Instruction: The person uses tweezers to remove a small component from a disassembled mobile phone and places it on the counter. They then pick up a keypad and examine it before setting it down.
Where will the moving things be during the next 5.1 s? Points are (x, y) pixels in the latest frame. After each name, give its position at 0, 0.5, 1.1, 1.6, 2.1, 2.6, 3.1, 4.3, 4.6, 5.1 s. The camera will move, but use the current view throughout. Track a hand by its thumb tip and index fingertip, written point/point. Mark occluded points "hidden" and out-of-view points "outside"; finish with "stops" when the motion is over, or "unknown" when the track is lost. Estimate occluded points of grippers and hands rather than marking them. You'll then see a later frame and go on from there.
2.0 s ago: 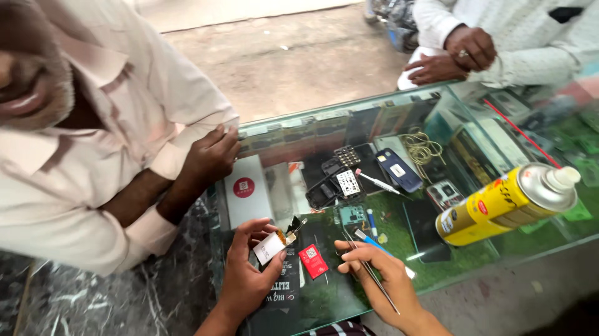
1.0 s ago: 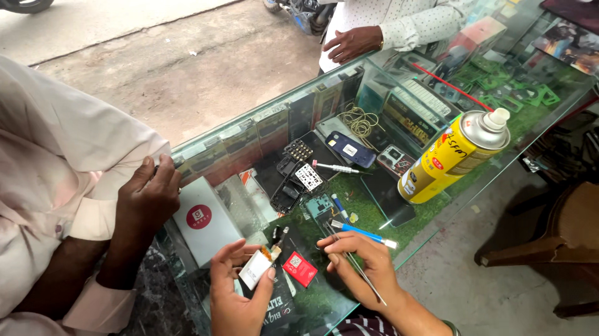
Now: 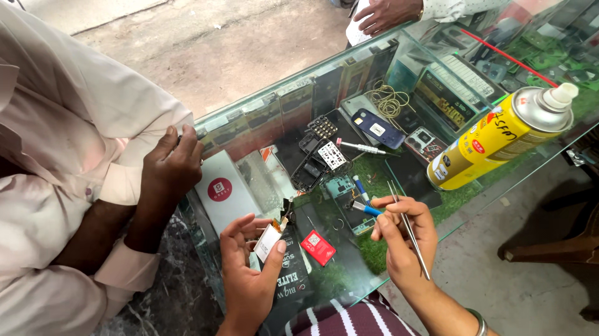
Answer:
metal tweezers: (409, 231) (415, 231) (347, 223) (363, 253) (358, 255) (377, 234) (369, 227) (357, 229) (359, 232) (358, 235)
phone circuit board with screen: (269, 242) (273, 247) (278, 255) (276, 254) (273, 257) (276, 258) (275, 262) (263, 261) stops
left hand: (280, 244)/(252, 214) (287, 252)/(257, 219) (289, 268)/(255, 225) (283, 261)/(264, 228) (280, 267)/(255, 231) (288, 270)/(269, 237) (282, 267)/(262, 235) (271, 263)/(261, 253) (271, 263)/(262, 252) (272, 265)/(263, 257)
right hand: (384, 219)/(393, 207) (397, 214)/(394, 206) (316, 235)/(317, 210) (328, 248)/(341, 237) (329, 250)/(342, 246) (336, 233)/(351, 217) (332, 225)/(346, 215) (323, 246)/(332, 222) (323, 248)/(333, 220) (321, 251)/(333, 222)

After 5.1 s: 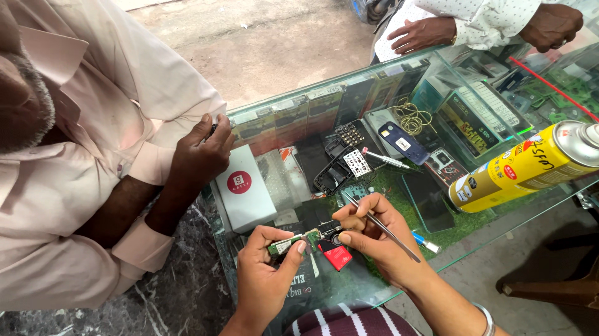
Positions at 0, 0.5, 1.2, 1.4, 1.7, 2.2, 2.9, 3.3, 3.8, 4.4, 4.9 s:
metal tweezers: (383, 228) (382, 230) (383, 233) (384, 235) (382, 235) (389, 242) (390, 258) (385, 253) (384, 237) (367, 245) (364, 243)
phone circuit board with screen: (294, 243) (295, 246) (297, 250) (296, 250) (296, 252) (298, 250) (306, 315) (305, 315) (305, 264) (306, 257) (306, 259)
left hand: (300, 245)/(292, 238) (303, 248)/(294, 243) (305, 251)/(296, 246) (304, 251)/(295, 245) (307, 251)/(297, 248) (306, 254)/(299, 246) (305, 267)/(321, 243) (313, 273)/(316, 238) (302, 247)/(284, 230) (304, 242)/(283, 231) (306, 242)/(282, 238)
right hand: (347, 238)/(360, 214) (346, 231)/(359, 215) (346, 230)/(361, 217) (344, 229)/(360, 217) (346, 229)/(358, 218) (348, 230)/(368, 223) (348, 273)/(379, 263) (345, 261)/(374, 253) (346, 226)/(362, 226) (331, 239)/(346, 234) (326, 234)/(343, 230)

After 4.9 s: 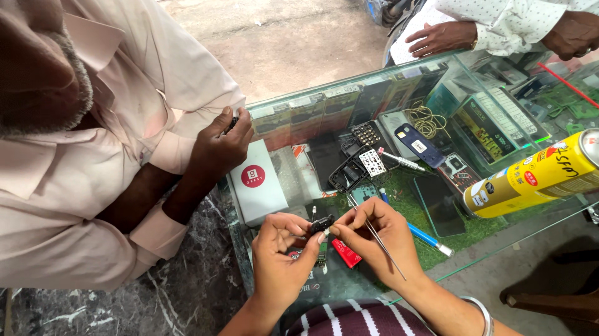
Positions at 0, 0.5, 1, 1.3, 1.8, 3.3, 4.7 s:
metal tweezers: (378, 239) (386, 262) (388, 237) (371, 233) (377, 232) (371, 230) (363, 237)
left hand: (320, 236)/(297, 230) (311, 236)/(286, 232) (284, 237)/(273, 216) (293, 228)/(284, 215) (304, 236)/(286, 202) (311, 243)/(295, 209) (310, 241)/(289, 214)
right hand: (340, 229)/(358, 225) (341, 248)/(364, 244) (346, 251)/(362, 215) (336, 255)/(351, 218) (339, 244)/(356, 215) (331, 229)/(351, 223) (325, 236)/(344, 228)

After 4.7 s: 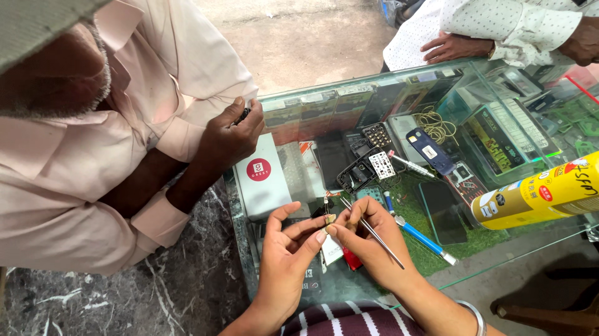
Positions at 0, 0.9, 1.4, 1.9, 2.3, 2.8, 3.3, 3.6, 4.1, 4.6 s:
metal tweezers: (373, 233) (373, 236) (381, 236) (395, 232) (403, 231) (405, 230) (399, 221) (399, 218) (402, 223) (404, 225)
phone circuit board with screen: (330, 245) (330, 249) (330, 250) (341, 259) (349, 268) (349, 273) (347, 277) (347, 275) (342, 273) (339, 274)
left hand: (320, 234)/(300, 206) (319, 236)/(300, 208) (320, 236)/(303, 207) (334, 254)/(322, 222) (343, 264)/(336, 230) (345, 264)/(334, 221) (342, 265)/(308, 202) (343, 265)/(299, 198) (339, 260)/(304, 197) (336, 256)/(303, 197)
right hand: (335, 230)/(355, 223) (332, 236)/(356, 223) (343, 231)/(359, 227) (370, 216)/(363, 223) (368, 229)/(377, 220) (365, 226)/(381, 218) (359, 226)/(370, 215) (359, 222)/(371, 214) (367, 225)/(376, 217) (373, 227)/(378, 218)

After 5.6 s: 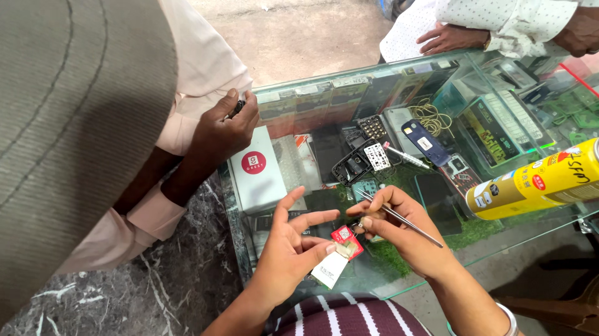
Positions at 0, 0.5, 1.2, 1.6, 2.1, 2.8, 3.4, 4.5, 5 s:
metal tweezers: (401, 218) (396, 217) (406, 251) (406, 263) (377, 263) (385, 242) (378, 235) (378, 234) (388, 223)
phone circuit board with screen: (333, 264) (331, 263) (327, 246) (325, 238) (324, 238) (324, 240) (324, 240) (326, 238) (330, 226)
left hand: (330, 244)/(302, 188) (326, 241)/(300, 190) (288, 204)/(315, 201) (255, 207)/(266, 199) (314, 231)/(299, 193) (314, 235)/(299, 195) (315, 236)/(300, 195) (305, 236)/(284, 190) (307, 228)/(317, 224)
right hand: (368, 220)/(374, 212) (369, 212)/(369, 207) (378, 234)/(375, 221) (365, 256)/(354, 256) (342, 262)/(331, 253) (346, 245)/(337, 236) (345, 234)/(350, 229) (343, 245)/(354, 224) (347, 231)/(360, 212)

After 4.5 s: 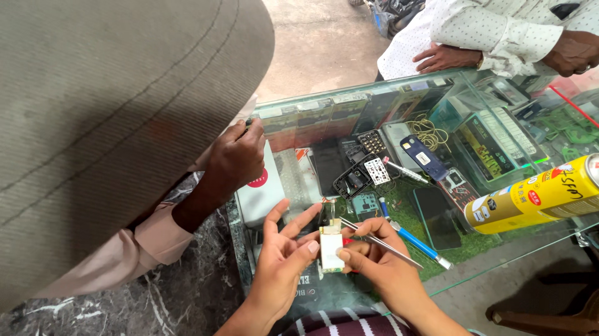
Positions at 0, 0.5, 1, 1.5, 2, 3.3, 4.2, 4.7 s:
metal tweezers: (382, 244) (391, 234) (372, 240) (367, 269) (373, 269) (404, 233) (396, 244) (493, 189)
phone circuit board with screen: (331, 248) (335, 236) (322, 235) (315, 228) (318, 230) (337, 242) (330, 240) (379, 169)
left hand: (312, 246)/(290, 201) (314, 238)/(323, 234) (309, 238)/(309, 231) (303, 231)/(303, 222) (304, 231)/(307, 220) (316, 248)/(329, 228) (308, 234)/(332, 222) (341, 172)/(364, 146)
right hand: (348, 254)/(359, 234) (352, 241)/(364, 222) (339, 244)/(353, 230) (344, 260)/(349, 256) (344, 261)/(354, 260) (368, 217)/(379, 213) (363, 228)/(377, 223) (437, 151)/(470, 151)

